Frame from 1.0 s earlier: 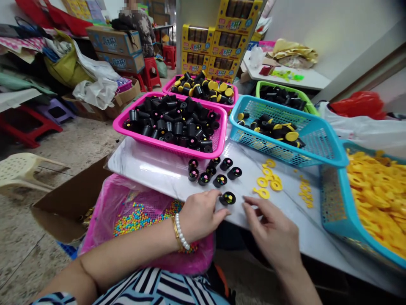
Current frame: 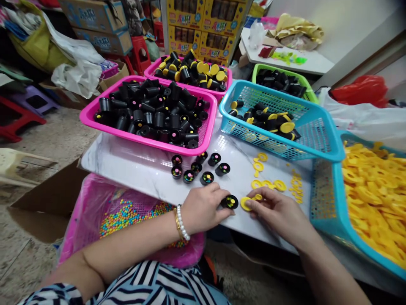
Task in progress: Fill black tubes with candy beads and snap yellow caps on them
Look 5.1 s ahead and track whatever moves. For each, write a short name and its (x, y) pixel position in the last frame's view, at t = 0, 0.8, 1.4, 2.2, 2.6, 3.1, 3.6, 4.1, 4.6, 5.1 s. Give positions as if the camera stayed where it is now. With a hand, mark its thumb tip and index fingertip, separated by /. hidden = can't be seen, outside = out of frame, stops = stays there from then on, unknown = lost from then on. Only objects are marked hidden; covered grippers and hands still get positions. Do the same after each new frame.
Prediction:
black tube with candy beads: (230, 202) (230, 206) (229, 204) (231, 209) (237, 208) (245, 193) hidden hidden hidden hidden
black tube with candy beads: (207, 178) (207, 178) (207, 178) (207, 178) (207, 178) (207, 178) (207, 178) (217, 195) (221, 201) (217, 204)
yellow flip cap: (247, 203) (230, 201) (225, 194) (238, 198) (235, 186) (252, 182) hidden hidden hidden hidden
yellow flip cap: (257, 185) (257, 185) (257, 185) (257, 185) (257, 185) (257, 185) (257, 185) (258, 184) (235, 210) (224, 203)
left hand: (234, 213)/(229, 197) (239, 214)/(228, 205) (242, 210)/(233, 211) (245, 215)/(240, 212) (242, 217)/(239, 212) (235, 221)/(235, 194) (226, 233)/(221, 232) (222, 205)/(223, 185) (222, 204)/(226, 189) (224, 209)/(223, 203)
right hand: (246, 199)/(250, 199) (235, 198)/(240, 204) (235, 198)/(240, 202) (253, 197)/(244, 204) (232, 198)/(240, 204) (248, 191)/(251, 183) (210, 183)/(213, 170) (253, 193)/(252, 180) (235, 205)/(226, 198) (225, 199)/(227, 199)

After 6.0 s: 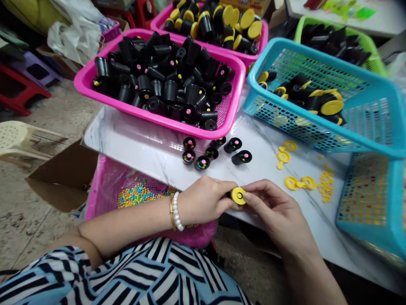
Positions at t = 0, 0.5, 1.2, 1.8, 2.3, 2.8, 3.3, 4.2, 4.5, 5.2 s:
black tube with candy beads: (242, 158) (242, 158) (242, 158) (242, 158) (242, 158) (238, 190) (236, 191) (236, 199) (241, 199) (236, 200)
yellow flip cap: (308, 182) (308, 182) (308, 182) (308, 182) (293, 184) (278, 185) (262, 187) (242, 201) (248, 201) (244, 201)
left hand: (238, 204)/(239, 203) (248, 201)/(247, 207) (241, 206)/(243, 199) (237, 204)/(240, 203) (235, 206)/(239, 181) (232, 197)/(242, 181) (235, 197)/(242, 186) (240, 203)/(242, 194) (237, 203)/(241, 195) (244, 209)/(248, 194)
right hand: (243, 192)/(243, 192) (242, 193)/(242, 194) (264, 198)/(250, 194) (239, 198)/(240, 191) unknown

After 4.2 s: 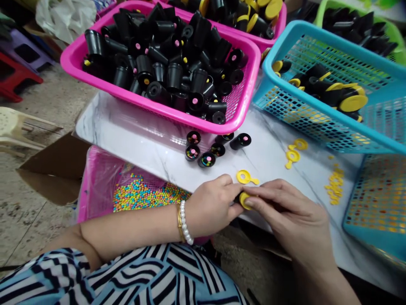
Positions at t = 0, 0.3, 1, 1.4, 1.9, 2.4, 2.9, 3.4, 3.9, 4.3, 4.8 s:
black tube with candy beads: (240, 198) (243, 199) (241, 199) (244, 198) (244, 199) (242, 196) (249, 203) (245, 206) (375, 99) hidden hidden
yellow flip cap: (246, 201) (251, 201) (248, 200) (251, 201) (253, 202) (252, 199) (255, 202) (251, 204) outside hidden hidden
yellow flip cap: (244, 177) (244, 177) (244, 177) (244, 177) (244, 177) (244, 177) (244, 177) (244, 177) (244, 177) (241, 176) (246, 192)
left hand: (244, 203)/(247, 194) (241, 203)/(244, 194) (248, 210)/(252, 193) (242, 205)/(248, 194) (244, 205)/(242, 197) (246, 209)/(247, 199) (256, 202)/(253, 209) (252, 214)/(248, 206) (241, 217)/(236, 207) (201, 171)/(203, 165) (206, 168)/(210, 161)
right hand: (247, 196)/(244, 186) (250, 194)/(242, 187) (249, 193)/(245, 190) (255, 195)/(249, 191) (256, 201)/(255, 197) (254, 200)/(254, 198) (274, 197)/(257, 198) (249, 198)/(249, 197) (329, 134)/(361, 114) (244, 181)/(247, 173) (241, 189)/(244, 190)

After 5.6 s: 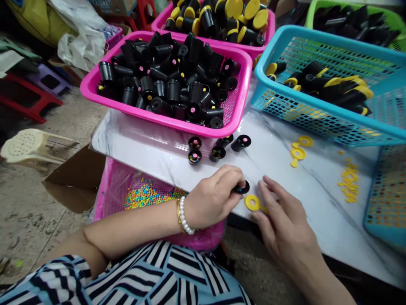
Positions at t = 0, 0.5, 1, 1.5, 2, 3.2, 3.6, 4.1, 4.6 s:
black tube with candy beads: (240, 142) (240, 142) (240, 142) (240, 142) (240, 142) (240, 142) (242, 175) (240, 183) (244, 189)
yellow flip cap: (252, 202) (249, 197) (244, 189) (243, 190) (245, 189) hidden hidden hidden hidden
yellow flip cap: (298, 153) (298, 153) (298, 153) (298, 153) (298, 153) (298, 153) (298, 153) (264, 193) (246, 197)
left hand: (238, 193)/(245, 186) (247, 196)/(245, 187) (249, 200)/(245, 197) (254, 200)/(249, 178) (247, 195)/(243, 188) (242, 197)/(240, 173) (239, 192)/(239, 164) (240, 192)/(239, 181) (245, 195)/(240, 189)
right hand: (251, 208)/(253, 185) (252, 196)/(249, 188) (244, 184)/(246, 188) (247, 184)/(250, 181) (233, 187)/(252, 187) unknown

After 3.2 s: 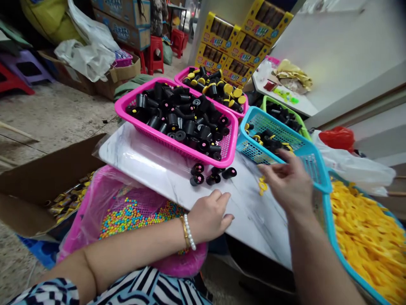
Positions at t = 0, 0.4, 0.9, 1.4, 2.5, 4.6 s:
black tube with candy beads: (229, 173) (232, 198) (229, 204) (232, 209) (232, 211) (293, 156)
yellow flip cap: (263, 186) (263, 186) (245, 214) (237, 215) (237, 212) (301, 154)
left hand: (231, 216)/(229, 196) (229, 211)/(230, 188) (230, 211)/(229, 202) (233, 214)/(229, 209) (239, 215)/(229, 210) (232, 215)/(231, 209)

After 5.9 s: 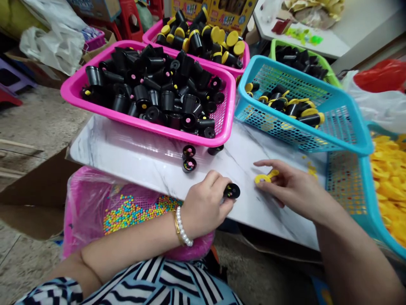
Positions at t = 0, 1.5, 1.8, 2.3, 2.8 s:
black tube with candy beads: (232, 191) (236, 190) (238, 195) (240, 217) (197, 232)
yellow flip cap: (262, 179) (260, 188) stops
left hand: (230, 196)/(232, 186) (237, 200)/(231, 188) (241, 203)/(236, 191) (238, 228)/(240, 213) (195, 241)/(200, 231)
right hand: (254, 181)/(253, 170) (264, 183)/(266, 181) (256, 194)/(251, 186) (248, 225)/(245, 217) (198, 243)/(197, 225)

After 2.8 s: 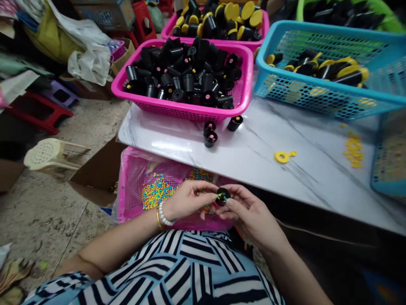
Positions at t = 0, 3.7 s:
left hand: (221, 198)/(224, 196) (96, 202)/(97, 202)
right hand: (223, 199)/(221, 191) (239, 168)/(242, 164)

